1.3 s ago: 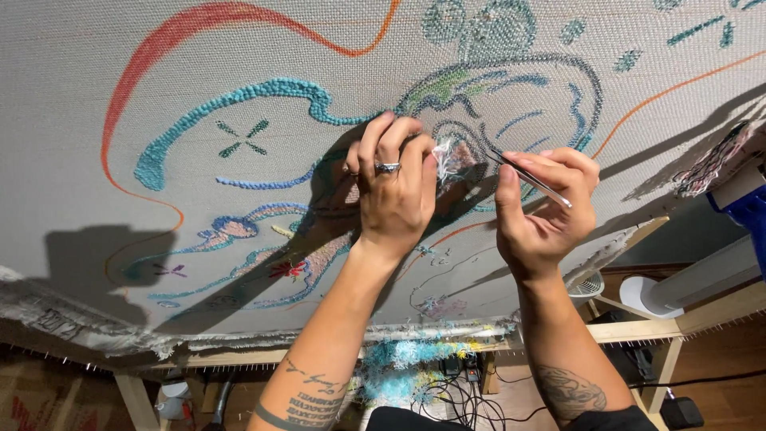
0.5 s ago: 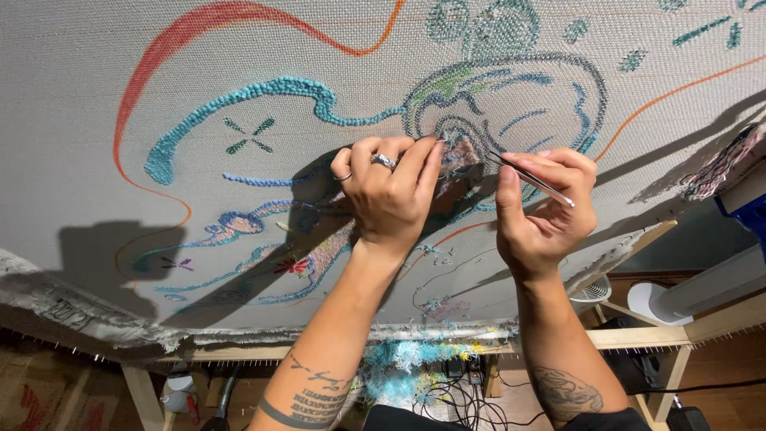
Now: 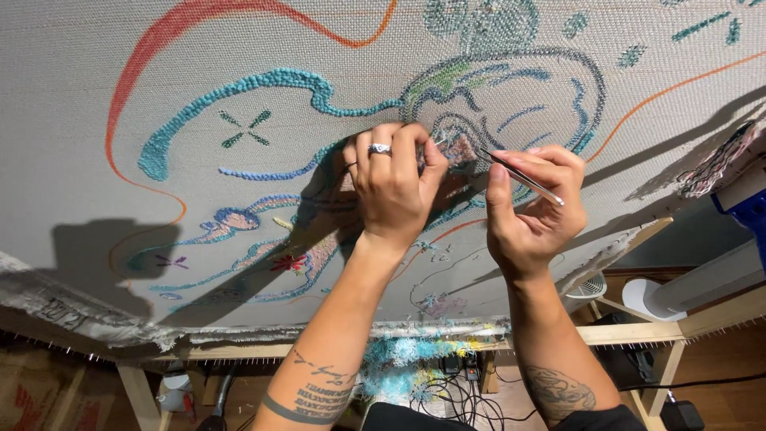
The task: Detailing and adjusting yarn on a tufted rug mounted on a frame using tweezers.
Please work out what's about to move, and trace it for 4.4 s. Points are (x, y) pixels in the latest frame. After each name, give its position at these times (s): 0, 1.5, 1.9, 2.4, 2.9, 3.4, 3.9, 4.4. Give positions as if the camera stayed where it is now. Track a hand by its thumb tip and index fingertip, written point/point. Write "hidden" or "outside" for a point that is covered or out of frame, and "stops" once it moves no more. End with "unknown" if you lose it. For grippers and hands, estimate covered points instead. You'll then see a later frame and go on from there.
metal tweezers: (522, 177) (453, 157) (471, 165) (488, 171) (470, 167) (451, 161) (503, 178) (507, 169)
left hand: (427, 136)/(424, 139) (419, 171)/(422, 120) (420, 173)/(420, 120) (421, 174)/(421, 120) (423, 176)/(424, 120) (422, 179)/(425, 122) (446, 161)/(434, 126) (439, 140)/(432, 136)
right hand: (491, 159)/(505, 164) (438, 139)/(442, 142) (445, 144)/(458, 146) (461, 143)/(473, 149) (452, 140)/(458, 147) (435, 138)/(441, 145) (472, 155)/(491, 157) (480, 149)/(493, 151)

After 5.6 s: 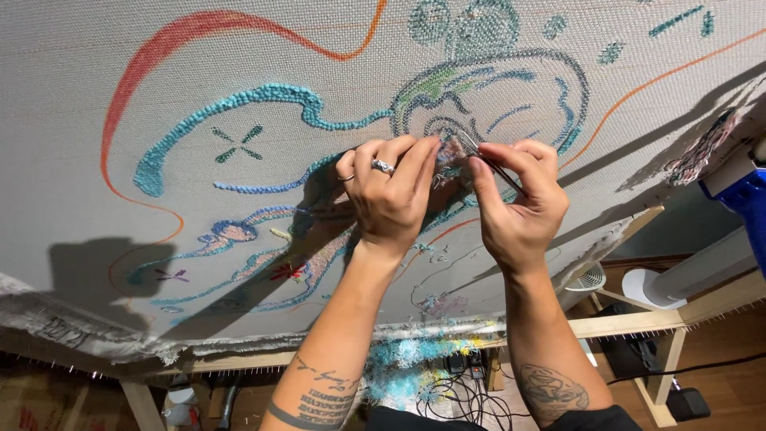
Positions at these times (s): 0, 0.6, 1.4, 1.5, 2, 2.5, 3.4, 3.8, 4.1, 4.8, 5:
metal tweezers: (497, 169) (495, 159) (454, 168) (451, 169) (442, 168) (449, 173) (452, 169) (449, 167) (453, 168) (452, 168) (474, 172)
left hand: (440, 144)/(438, 138) (456, 183)/(441, 163) (436, 232)/(439, 211) (430, 230)/(437, 197) (438, 207)/(432, 178) (428, 214)/(432, 180) (430, 219)/(432, 175) (429, 223)/(431, 172) (432, 219)/(433, 181) (443, 213)/(434, 170) (446, 205)/(437, 186)
right hand: (472, 158)/(482, 148) (485, 154)/(486, 138) (433, 159)/(442, 149) (433, 157)/(444, 146) (425, 154)/(430, 146) (432, 155)/(437, 154) (433, 144)/(438, 144) (431, 149)/(439, 148) (436, 147)/(441, 149) (439, 143)/(441, 147) (452, 151)/(463, 152)

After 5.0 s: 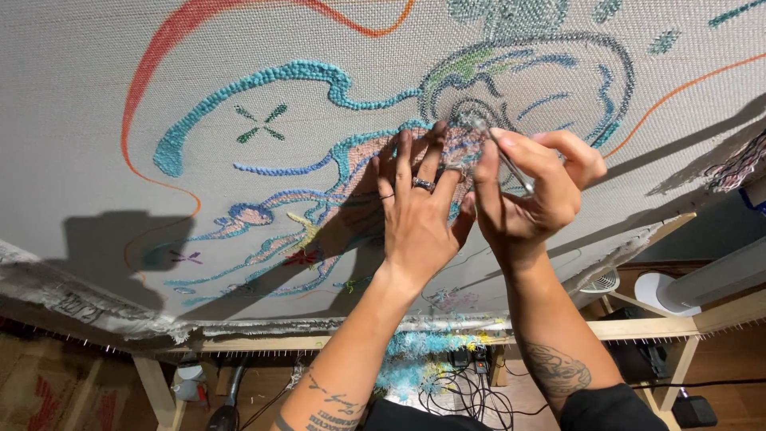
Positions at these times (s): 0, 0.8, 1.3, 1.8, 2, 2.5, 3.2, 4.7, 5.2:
metal tweezers: (509, 163) (480, 155) (482, 158) (508, 160) (480, 152) (479, 150) (494, 154) (521, 169) (535, 156)
left hand: (470, 196)/(461, 176) (460, 208)/(459, 166) (468, 204)/(457, 169) (472, 197)/(459, 178) (474, 202)/(460, 160) (473, 207)/(462, 165) (466, 203)/(458, 177) (471, 200)/(459, 187) (470, 201)/(462, 197)
right hand: (486, 138)/(498, 140) (461, 131)/(469, 133) (464, 131)/(471, 136) (489, 131)/(497, 135) (464, 129)/(471, 134) (462, 128)/(469, 133) (480, 127)/(482, 131) (501, 146)/(513, 148) (512, 136)/(525, 136)

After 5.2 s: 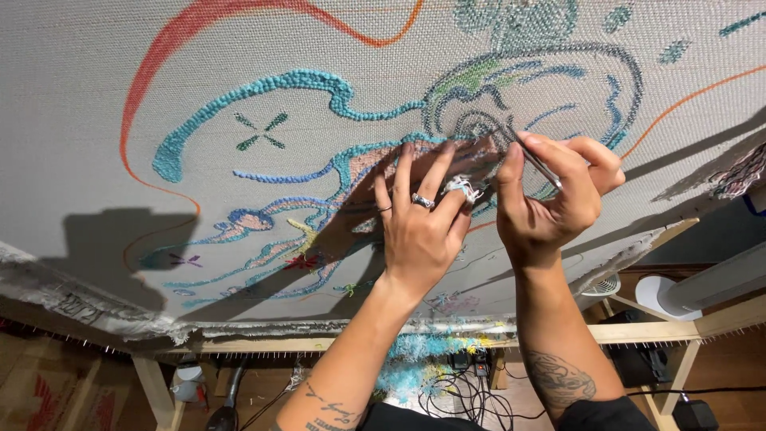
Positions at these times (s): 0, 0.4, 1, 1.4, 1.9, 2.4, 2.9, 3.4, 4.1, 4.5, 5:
metal tweezers: (534, 159) (518, 181) (572, 217) (574, 206) (564, 187) (536, 176) (537, 177) (514, 167) (504, 182) (496, 156) (496, 160)
left hand: (469, 203)/(461, 199) (484, 281)/(470, 261) (482, 183)/(492, 172) (490, 241)/(482, 234) (500, 166)/(498, 119) (499, 143)/(484, 81) (456, 106)/(485, 78) (469, 101)/(485, 80) (479, 145)/(479, 88) (472, 138)/(479, 88) (471, 146)/(475, 88)
right hand: (510, 139)/(523, 138) (492, 164)/(500, 159) (547, 208)/(556, 199) (564, 198)/(568, 185) (548, 189)/(558, 174) (520, 168)/(527, 158) (524, 173)/(535, 163) (497, 157)/(511, 154) (484, 170)/(492, 165) (486, 147)/(488, 137) (487, 152)/(490, 143)

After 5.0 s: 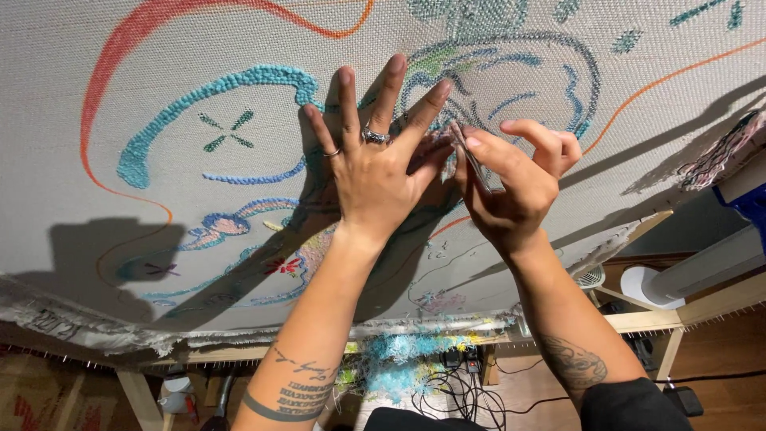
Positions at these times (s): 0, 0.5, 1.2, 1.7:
metal tweezers: (470, 157) (475, 171) (480, 186) (474, 165)
right hand: (463, 150)/(463, 140) (455, 157)/(462, 151) (459, 170)/(465, 161) (456, 160)/(460, 142)

